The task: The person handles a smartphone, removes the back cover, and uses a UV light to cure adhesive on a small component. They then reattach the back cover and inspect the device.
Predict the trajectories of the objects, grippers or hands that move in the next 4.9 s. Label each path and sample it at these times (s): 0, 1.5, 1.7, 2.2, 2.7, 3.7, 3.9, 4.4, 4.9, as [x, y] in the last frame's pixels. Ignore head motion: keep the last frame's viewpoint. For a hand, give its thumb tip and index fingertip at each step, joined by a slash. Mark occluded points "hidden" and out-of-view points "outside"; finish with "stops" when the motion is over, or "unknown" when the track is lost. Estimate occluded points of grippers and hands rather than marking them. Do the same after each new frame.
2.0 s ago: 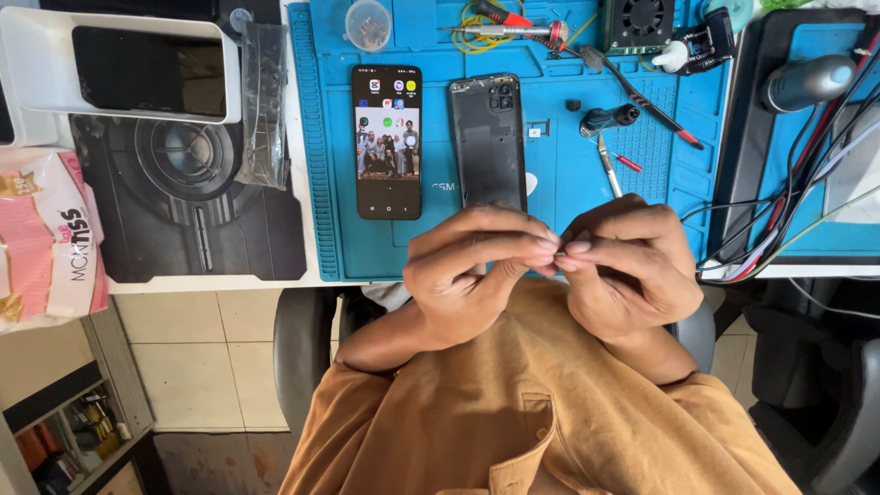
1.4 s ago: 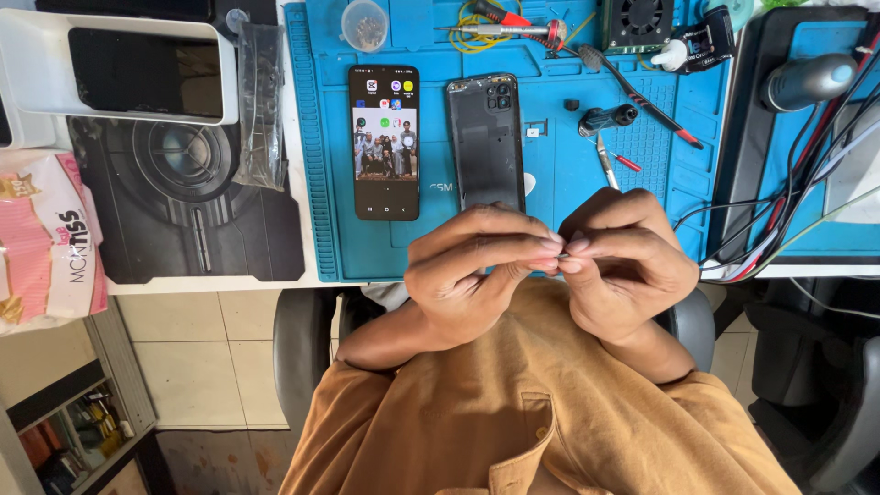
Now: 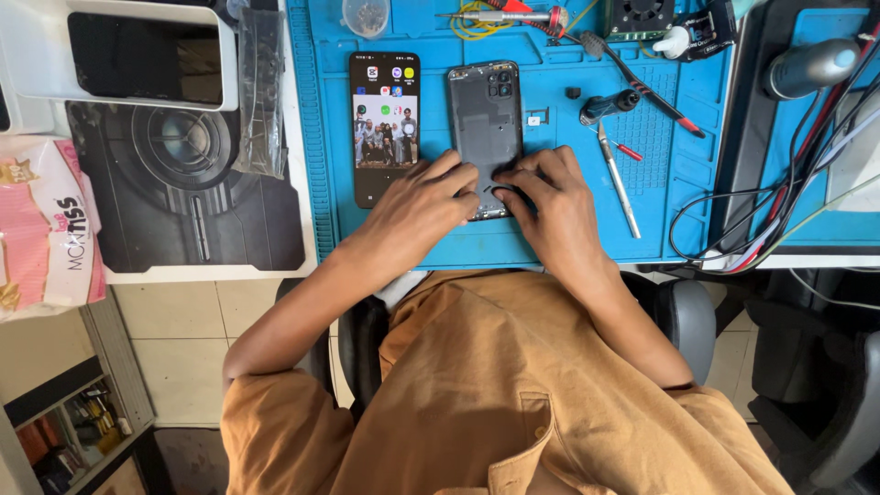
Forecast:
small thin black phone component: [488, 190] hidden hidden hidden hidden hidden [574, 201] [569, 212] hidden
left hand: [458, 218]/[461, 213] [479, 211]/[492, 201] [468, 215]/[477, 208] [466, 214]/[480, 199] [524, 218]/[538, 200] [555, 210]/[568, 199] [564, 196]/[567, 187] [562, 214]/[563, 205] [570, 150]/[576, 148]
right hand: [499, 194]/[500, 177] [529, 192]/[526, 198] [529, 192]/[527, 199] [535, 180]/[526, 193] [491, 187]/[495, 163] [588, 169]/[591, 148] [572, 203]/[592, 186] [575, 202]/[585, 204] [639, 159]/[649, 147]

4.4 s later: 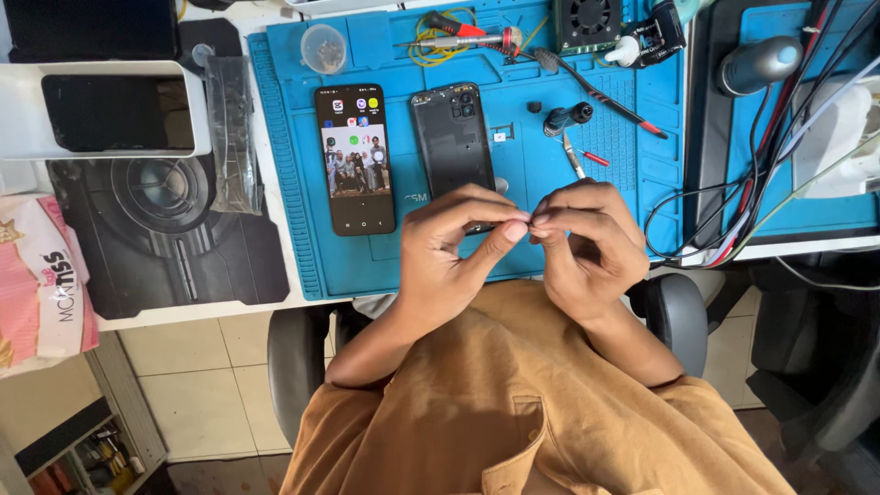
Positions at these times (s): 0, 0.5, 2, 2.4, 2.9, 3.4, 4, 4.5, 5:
small thin black phone component: [529, 223] hidden hidden hidden hidden hidden [572, 181] [535, 224] [534, 226]
red-handled needle tool: [594, 158] [595, 155] [655, 98] [651, 99] [657, 94] [672, 90] [652, 205] hidden hidden
left hand: [522, 225]/[522, 217] [526, 162]/[532, 160] [592, 146]/[587, 146] [593, 147]/[588, 147] [594, 148]/[589, 148] [594, 147]/[588, 150] [551, 171]/[550, 167] [522, 229]/[524, 220] [524, 229]/[519, 228]
right hand: [533, 213]/[543, 214] [602, 161]/[610, 149] [646, 91]/[654, 84] [638, 90]/[646, 86] [647, 89]/[653, 83] [673, 82]/[673, 87] [664, 205]/[668, 206] [554, 251]/[600, 274] [559, 258]/[597, 276]

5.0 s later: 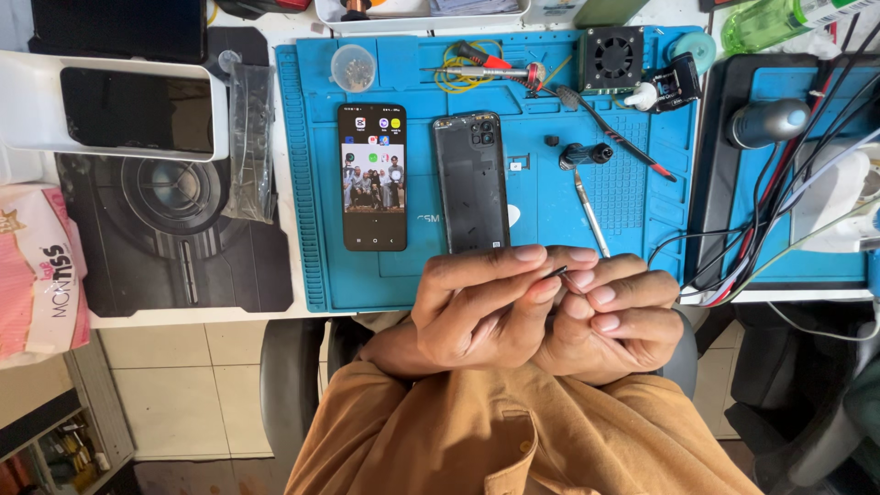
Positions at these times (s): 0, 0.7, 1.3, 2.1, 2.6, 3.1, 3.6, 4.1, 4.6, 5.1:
left hand: [546, 275]/[540, 272] [554, 267]/[547, 260] [553, 266]/[546, 259] [555, 265]/[546, 261] [552, 263]/[544, 256] [554, 262]/[547, 255] [554, 260]/[546, 253] [554, 258]/[545, 253] [554, 266]/[544, 261] [550, 270]/[544, 261]
right hand: [572, 299]/[607, 319] [570, 291]/[606, 312] [571, 288]/[604, 308] [569, 288]/[606, 310] [569, 286]/[606, 308] [570, 284]/[607, 306] [565, 283]/[607, 307] [569, 283]/[607, 305] [604, 296]/[635, 310] [622, 282]/[637, 301]

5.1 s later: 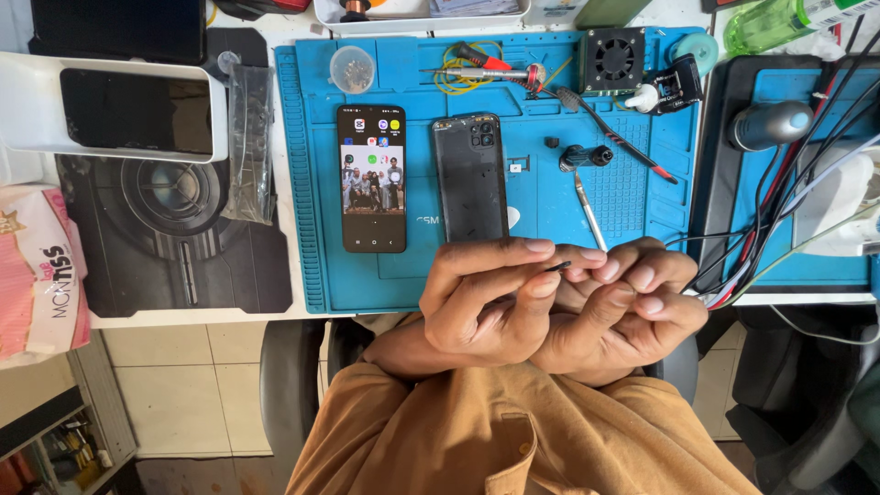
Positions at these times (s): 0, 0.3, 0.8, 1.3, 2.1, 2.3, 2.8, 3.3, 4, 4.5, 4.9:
small thin black phone component: [558, 267] [555, 264] [558, 259] [556, 257] [557, 257] [558, 255] [558, 254] [557, 252] [555, 253] [552, 250] [545, 200]
left hand: [549, 271]/[544, 262] [544, 264]/[539, 255] [547, 260]/[545, 247] [550, 257]/[544, 245] [553, 256]/[546, 244] [554, 255]/[546, 244] [553, 252]/[547, 244] [551, 251]/[544, 243] [546, 262]/[540, 246] [540, 257]/[537, 247] [538, 205]/[538, 208]
right hand: [621, 284]/[637, 302] [607, 285]/[640, 297] [581, 284]/[610, 287] [568, 276]/[588, 283] [569, 272]/[592, 280] [569, 274]/[592, 282] [569, 273]/[594, 280] [567, 272]/[593, 280] [577, 280]/[603, 285] [624, 293]/[648, 284] [686, 192]/[695, 185]

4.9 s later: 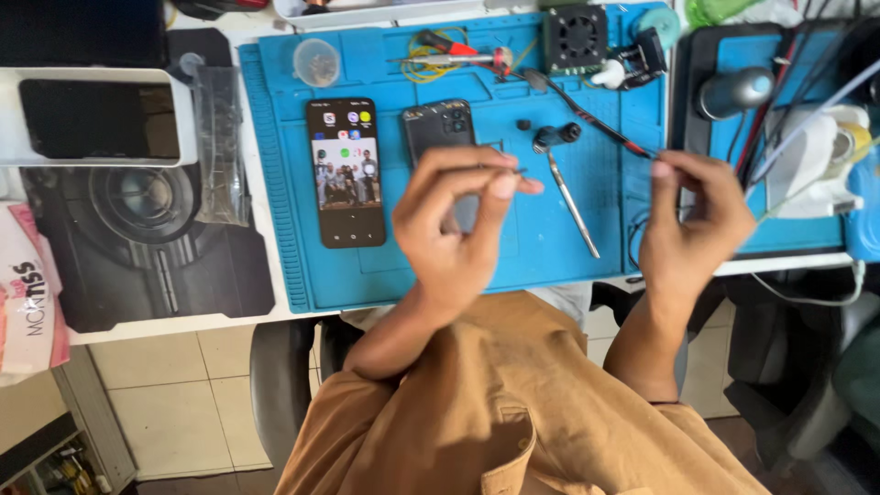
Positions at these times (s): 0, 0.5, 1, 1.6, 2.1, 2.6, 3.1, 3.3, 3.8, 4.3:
small thin black phone component: [517, 172] [478, 206] [464, 224] [559, 272] [605, 274] [605, 282] [605, 288] [603, 283] [591, 269] hidden
grey dome-shaped UV lamp: [734, 94] [734, 94] [734, 94] [756, 155] [668, 218] [659, 236] [664, 247] [660, 249] [650, 239] [630, 225]
left hand: [510, 177]/[511, 180] [471, 205]/[467, 204] [453, 223]/[453, 222] [550, 267]/[547, 268] [592, 266]/[586, 264] [587, 282]/[579, 266] [587, 292]/[580, 270] [586, 286]/[580, 267] [577, 269]/[574, 253] [562, 246]/[559, 229]
right hand: [659, 159]/[667, 152] [594, 180]/[607, 168] [725, 108]/[759, 91] [745, 192]/[840, 147] [757, 266]/[754, 167] [751, 273]/[737, 174] [755, 285]/[745, 181] [744, 288]/[742, 184] [729, 279]/[731, 173] [680, 265]/[705, 164]

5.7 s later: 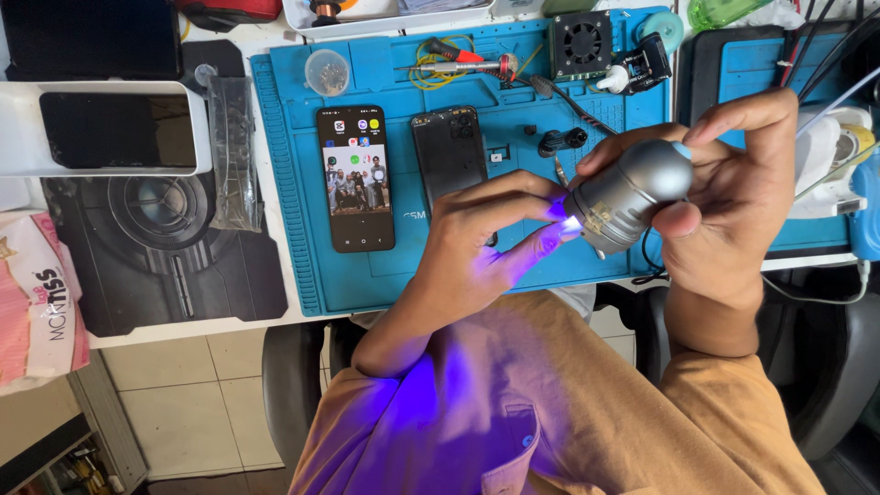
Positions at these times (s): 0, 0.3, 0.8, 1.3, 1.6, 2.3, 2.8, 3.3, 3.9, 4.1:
right hand: [677, 230]/[702, 146] [679, 230]/[703, 146] [696, 214]/[702, 136] [694, 216]/[699, 137] [686, 220]/[699, 140] [686, 229]/[701, 147] [685, 234]/[704, 151] [685, 238]/[711, 151] [681, 232]/[706, 147] [686, 226]/[703, 146]

